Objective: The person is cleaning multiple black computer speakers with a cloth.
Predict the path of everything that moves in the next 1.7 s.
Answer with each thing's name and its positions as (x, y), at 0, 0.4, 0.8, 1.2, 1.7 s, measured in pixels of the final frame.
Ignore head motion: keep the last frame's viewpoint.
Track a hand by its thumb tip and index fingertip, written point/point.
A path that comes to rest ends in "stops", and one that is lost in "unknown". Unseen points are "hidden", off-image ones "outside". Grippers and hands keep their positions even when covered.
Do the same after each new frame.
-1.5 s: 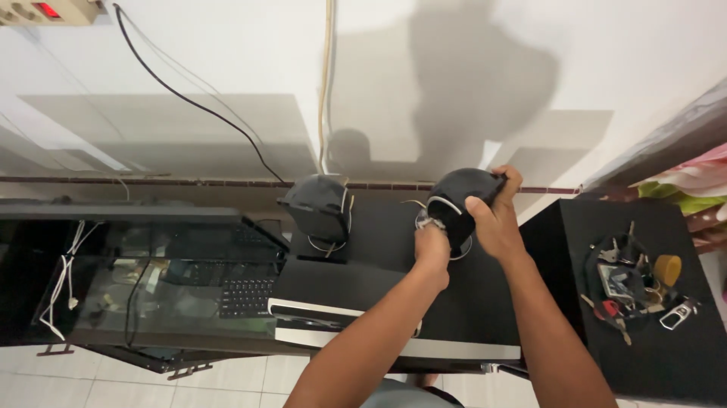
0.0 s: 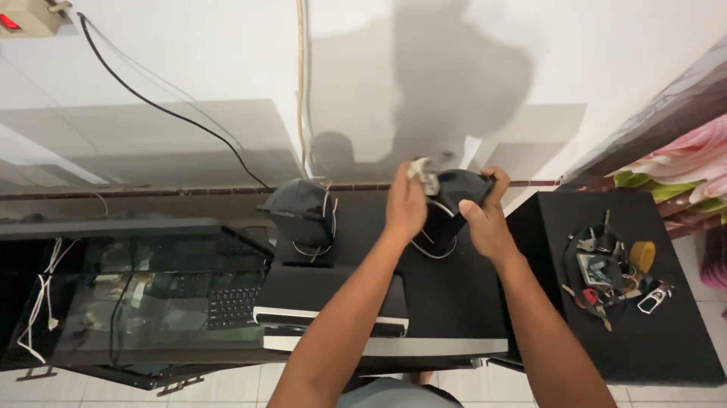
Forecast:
small whitish cleaning cloth: (424, 175) (411, 194) (412, 197) stops
left hand: (415, 174)/(417, 163) (416, 198)/(410, 188) (420, 204)/(429, 197) (418, 213)/(418, 199) (417, 205)/(413, 197)
right hand: (465, 202)/(486, 169) (465, 203)/(489, 169) (460, 214)/(487, 175) stops

